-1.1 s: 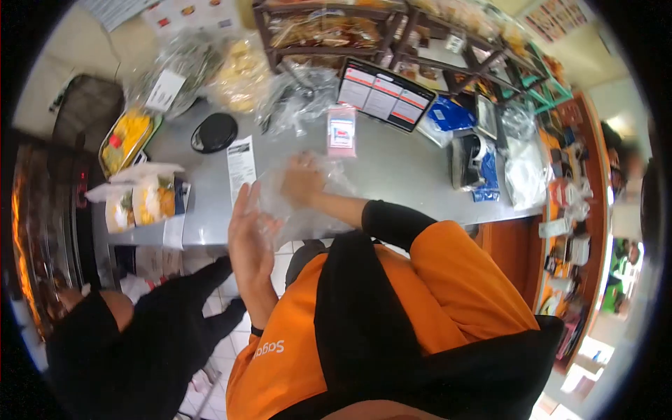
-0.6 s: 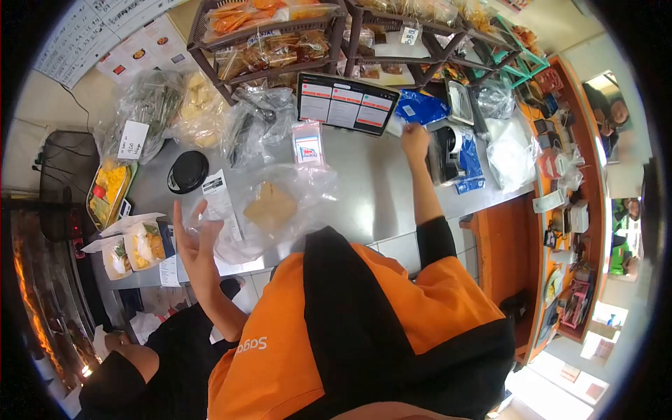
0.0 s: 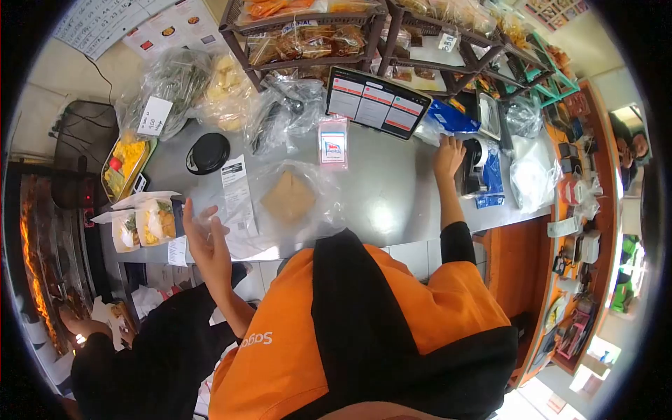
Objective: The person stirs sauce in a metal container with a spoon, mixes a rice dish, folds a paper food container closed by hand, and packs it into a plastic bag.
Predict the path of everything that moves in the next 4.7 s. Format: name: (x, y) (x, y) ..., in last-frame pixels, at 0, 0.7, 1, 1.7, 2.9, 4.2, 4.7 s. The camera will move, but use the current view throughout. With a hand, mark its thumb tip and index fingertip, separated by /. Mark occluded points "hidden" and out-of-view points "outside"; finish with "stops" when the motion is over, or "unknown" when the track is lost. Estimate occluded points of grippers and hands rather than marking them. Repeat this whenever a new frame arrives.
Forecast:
brown paper food box: (288, 198) (288, 198) (288, 198) (288, 198) (309, 199) (305, 199) (308, 210)
clear plastic takeaway bag: (294, 205) (294, 205) (294, 205) (294, 205) (302, 190) (288, 186) (293, 204)
thin clear plastic bag: (433, 131) (443, 137) (410, 137) (311, 174) (263, 168) (205, 161) (246, 191)
left hand: (216, 219)/(190, 199) (223, 227)/(196, 196) (225, 238)/(200, 195) (267, 243)/(220, 202) (298, 191)/(297, 174) (267, 181)/(276, 174) (291, 194)/(276, 181)
right hand: (441, 141)/(443, 135) (467, 133)/(469, 134) (393, 191)/(393, 183) (354, 207)/(349, 126) (260, 191)/(257, 170) (333, 242)/(339, 195) (310, 227)/(314, 197)

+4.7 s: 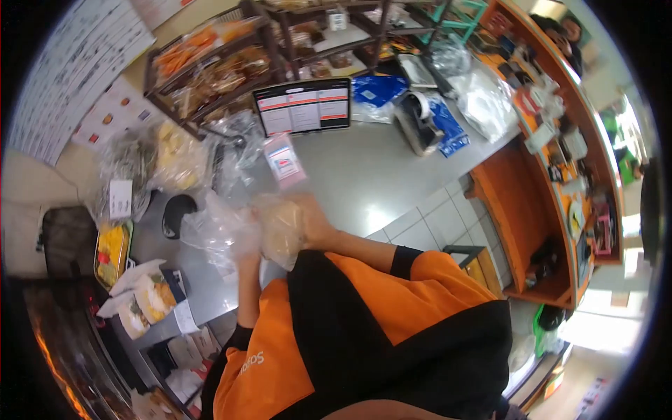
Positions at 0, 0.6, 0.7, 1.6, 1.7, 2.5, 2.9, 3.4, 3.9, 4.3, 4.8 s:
brown paper food box: (280, 226) (261, 239) (262, 239) (259, 237) (264, 233) (264, 231) (257, 236) (255, 235) (253, 237) (254, 235) (260, 237)
clear plastic takeaway bag: (268, 229) (268, 237) (271, 239) (255, 226) (256, 231) (252, 238) (244, 243) (238, 244) (239, 251) (242, 251) (257, 243)
left hand: (253, 214)/(239, 209) (265, 245)/(262, 238) (262, 246)/(259, 239) (243, 236)/(236, 230) (237, 225)/(233, 220) (235, 225)/(233, 221) (231, 229)/(232, 221) (230, 225)/(231, 218) (235, 228)/(233, 229) (236, 231)/(236, 232) (238, 241)/(232, 222)
right hand: (286, 238)/(277, 208) (389, 69)/(392, 66) (404, 64)/(407, 63) (366, 73)/(360, 73) (301, 168)/(299, 168) (253, 230)/(249, 222) (242, 209)/(241, 211) (243, 212)/(241, 211) (241, 220)/(242, 213) (243, 217)/(243, 212) (244, 202)/(244, 198)

